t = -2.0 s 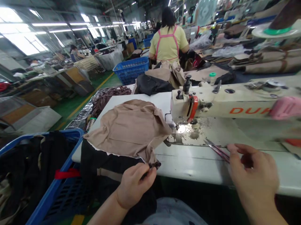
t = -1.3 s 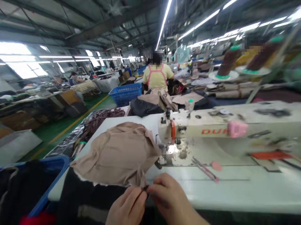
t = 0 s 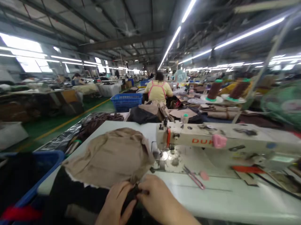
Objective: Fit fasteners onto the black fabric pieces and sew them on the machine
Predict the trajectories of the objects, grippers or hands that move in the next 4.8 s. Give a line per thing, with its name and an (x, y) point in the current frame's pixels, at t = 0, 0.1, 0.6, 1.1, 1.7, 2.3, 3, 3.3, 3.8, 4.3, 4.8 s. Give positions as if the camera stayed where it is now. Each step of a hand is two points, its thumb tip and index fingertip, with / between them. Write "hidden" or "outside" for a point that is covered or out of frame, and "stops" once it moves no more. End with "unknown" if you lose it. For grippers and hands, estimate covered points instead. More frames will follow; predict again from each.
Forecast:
black and tan fabric piece: (106, 172) (105, 178) (108, 177) (110, 175) (113, 175) (114, 172) (116, 173) (117, 171) (117, 169) stops
left hand: (133, 200)/(133, 187) (133, 200)/(134, 188) (129, 200)/(132, 189) (124, 196)/(129, 192) (117, 195)/(123, 198) (132, 190)/(134, 192) (129, 192)/(130, 188) (126, 191)/(127, 187) (124, 190)/(125, 184) (124, 187)/(123, 189) (122, 180)/(121, 187)
right hand: (139, 196)/(136, 199) (140, 197)/(137, 202) (137, 199)/(137, 206) (134, 199)/(136, 208) (138, 190)/(145, 203) (140, 186)/(136, 198) (136, 193)/(131, 197) (134, 193)/(137, 189) (135, 190)/(134, 187) (134, 187)/(134, 188) (131, 182)/(133, 187)

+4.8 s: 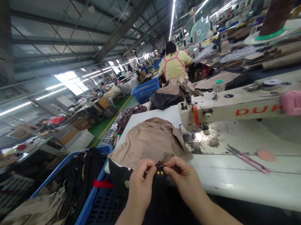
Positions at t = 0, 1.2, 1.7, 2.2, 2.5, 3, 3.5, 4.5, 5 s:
left hand: (155, 165)/(155, 170) (154, 176)/(159, 167) (154, 171)/(158, 170) (151, 168)/(154, 172) (150, 168)/(153, 173) (151, 174)/(154, 173) stops
right hand: (163, 167)/(167, 171) (163, 168)/(163, 172) (164, 169)/(163, 175) (164, 170)/(163, 176) (163, 171)/(160, 170) (161, 172)/(161, 171) (159, 172)/(162, 171) (161, 172)/(155, 170) (162, 172)/(154, 170)

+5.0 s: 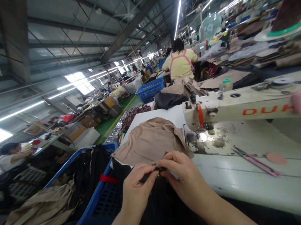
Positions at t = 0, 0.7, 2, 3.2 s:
black and tan fabric piece: (150, 155) (150, 155) (147, 154) (142, 149)
left hand: (156, 171)/(157, 172) (156, 171)/(157, 172) (153, 165)/(156, 169) (152, 170)/(159, 175)
right hand: (166, 170)/(157, 167) (166, 169)/(161, 170) (169, 171)/(164, 170) (167, 175)/(161, 173)

